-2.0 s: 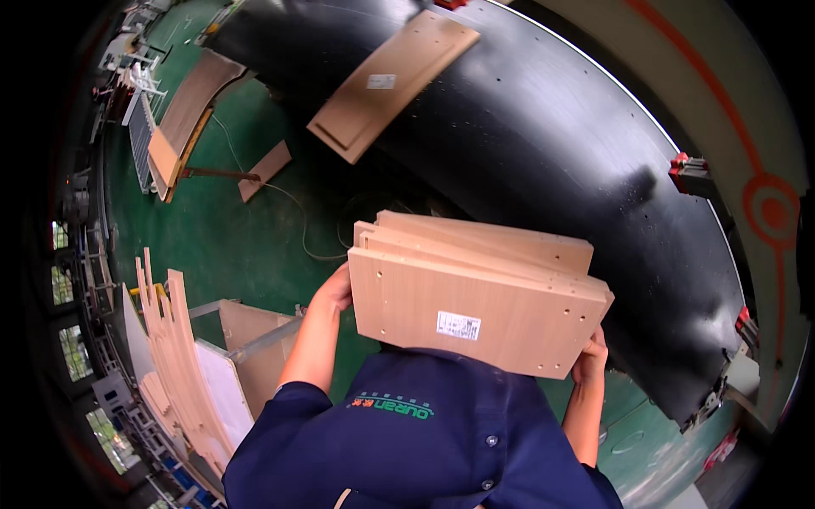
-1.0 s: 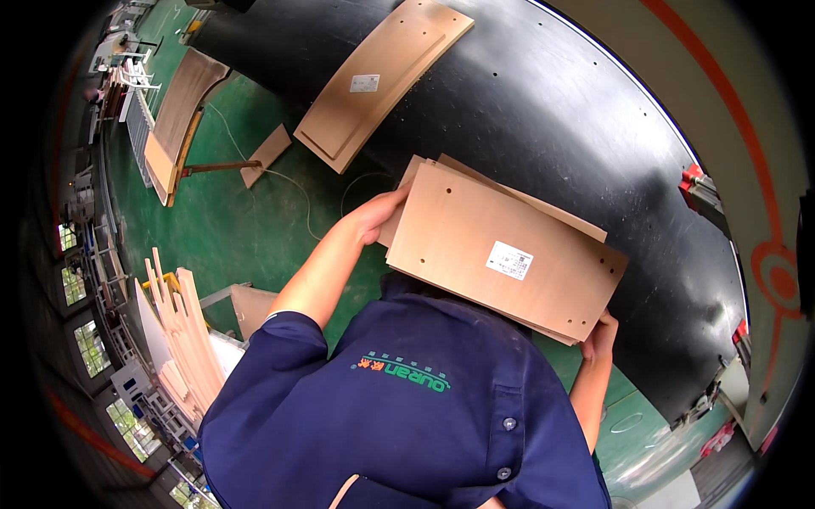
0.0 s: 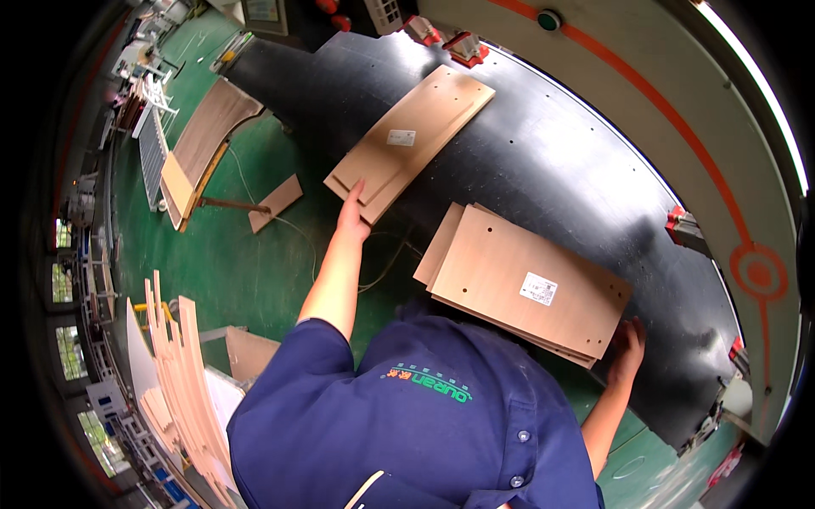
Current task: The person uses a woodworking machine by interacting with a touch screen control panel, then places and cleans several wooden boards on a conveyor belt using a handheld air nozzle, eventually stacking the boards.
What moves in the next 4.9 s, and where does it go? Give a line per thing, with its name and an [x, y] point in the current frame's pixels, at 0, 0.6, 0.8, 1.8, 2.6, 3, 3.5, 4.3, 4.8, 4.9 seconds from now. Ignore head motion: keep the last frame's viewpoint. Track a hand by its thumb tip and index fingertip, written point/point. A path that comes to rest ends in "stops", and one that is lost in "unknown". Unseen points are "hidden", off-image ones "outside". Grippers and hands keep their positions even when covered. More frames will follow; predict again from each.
long wide wooden board: [418, 145] [419, 171] [447, 195] [525, 281] [529, 278] [519, 274] [519, 272] [533, 283] stops
narrow wooden board with white label: [401, 137] [396, 151] [419, 171] [512, 255] [511, 252] [506, 256] [464, 242] [496, 253] [488, 236] [488, 232]
left hand: [361, 179]/[367, 179] [327, 202]/[339, 188] [328, 221]/[344, 200] [423, 231]/[425, 208] [422, 219]/[425, 196] [416, 225]/[421, 197] [365, 215]/[373, 193] [396, 204]/[397, 192] [406, 191]/[411, 182] [411, 189]/[414, 177]
right hand: [630, 325]/[631, 316] [629, 287]/[641, 271] [638, 276]/[642, 261] [626, 329]/[626, 319] [628, 311]/[629, 299] [626, 310]/[634, 297] [628, 310]/[638, 301] [575, 306]/[589, 285] [629, 383]/[632, 372] [619, 398]/[621, 388]

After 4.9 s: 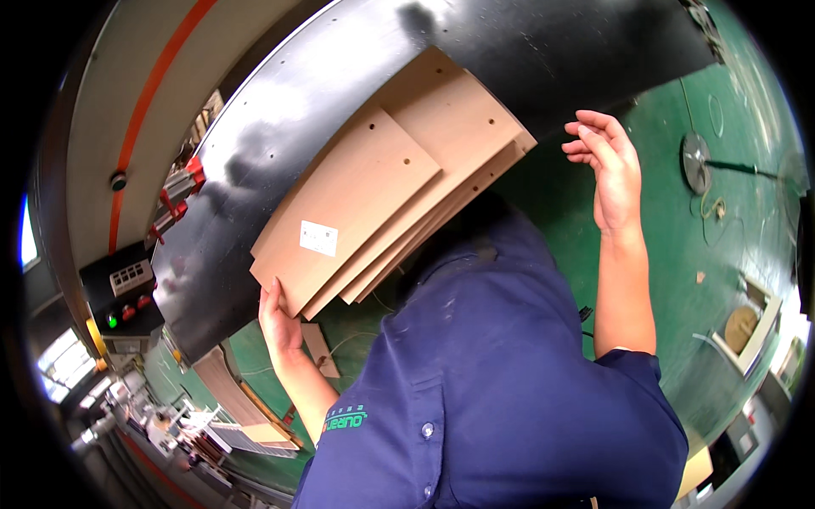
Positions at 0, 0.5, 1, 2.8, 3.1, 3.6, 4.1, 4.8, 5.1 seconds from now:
stack of short wooden boards: [436, 223] [436, 223] [436, 223] [436, 223] [436, 223] [436, 223] [436, 223] [436, 223] [492, 211]
long wide wooden board: [401, 191] [401, 191] [401, 191] [401, 191] [401, 191] [381, 212] [395, 197] [420, 197] [422, 197]
narrow wooden board with white label: [341, 210] [319, 234] [291, 260] [305, 241] [313, 206] [345, 195] [356, 214] [384, 209] [390, 209]
left hand: [272, 280]/[272, 266] [268, 298]/[273, 286] [268, 316]/[273, 306] [273, 303]/[273, 297] [272, 296]/[281, 281] [284, 295]/[304, 268] [274, 293]/[302, 258] [290, 273]/[304, 250] [296, 270]/[316, 252]
right hand: [584, 126]/[576, 114] [555, 133]/[547, 126] [538, 127]/[530, 122] [503, 132]/[494, 125] [536, 158]/[525, 149] [562, 126]/[551, 122] [485, 72]/[471, 86] [510, 80]/[501, 92] [513, 87]/[499, 98]

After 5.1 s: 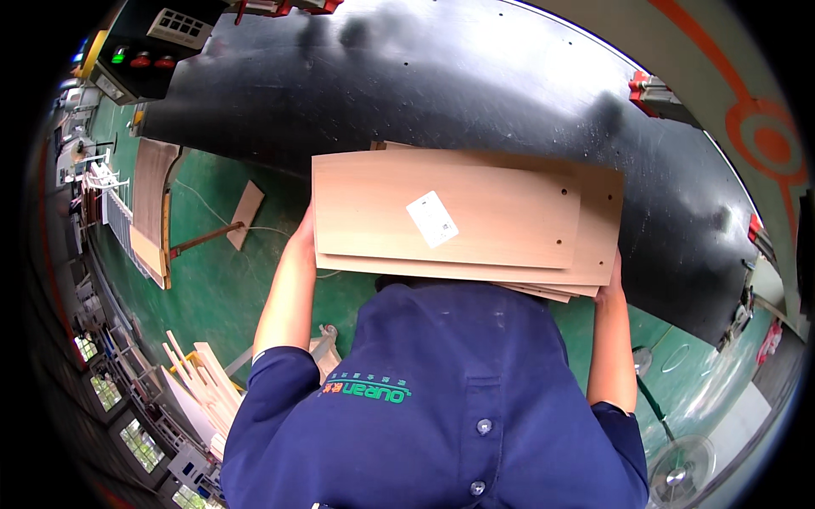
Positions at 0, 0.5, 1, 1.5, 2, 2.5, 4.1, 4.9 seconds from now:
stack of short wooden boards: [503, 285] [494, 260] [485, 226] [489, 211] [484, 195] [473, 198] [424, 302] [384, 351]
long wide wooden board: [469, 221] [472, 231] [475, 230] [476, 235] [473, 240] [468, 264] [395, 391] [402, 410]
narrow wooden board with white label: [448, 214] [450, 222] [457, 222] [460, 229] [452, 239] [447, 270] [385, 394] [410, 417]
left hand: [327, 177]/[353, 174] [346, 164]/[374, 178] [354, 147]/[390, 168] [357, 135]/[392, 158] [352, 146]/[386, 162] [345, 169]/[380, 180] [263, 280]/[292, 265] [271, 367]/[282, 345]
right hand: [606, 235]/[588, 226] [606, 228]/[591, 222] [624, 229]/[605, 215] [634, 245]/[609, 227] unknown

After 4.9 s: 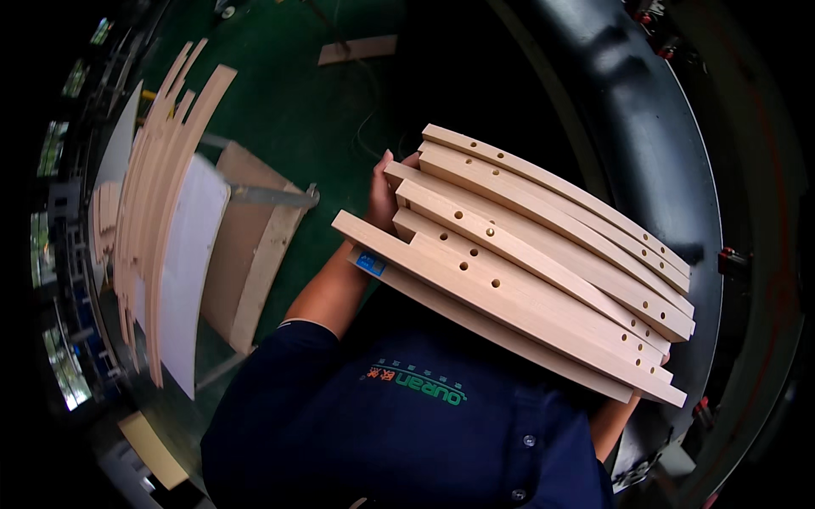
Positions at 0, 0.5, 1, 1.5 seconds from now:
stack of short wooden boards: [535, 242] [520, 261] [460, 456] [372, 444]
long wide wooden board: [497, 312] [511, 328] [504, 464] [429, 452]
narrow wooden board with white label: [478, 328] [505, 346] [512, 469] [451, 462]
left hand: [386, 126]/[442, 127] [341, 266]/[378, 241] [372, 478]/[376, 440] [386, 508]/[376, 486]

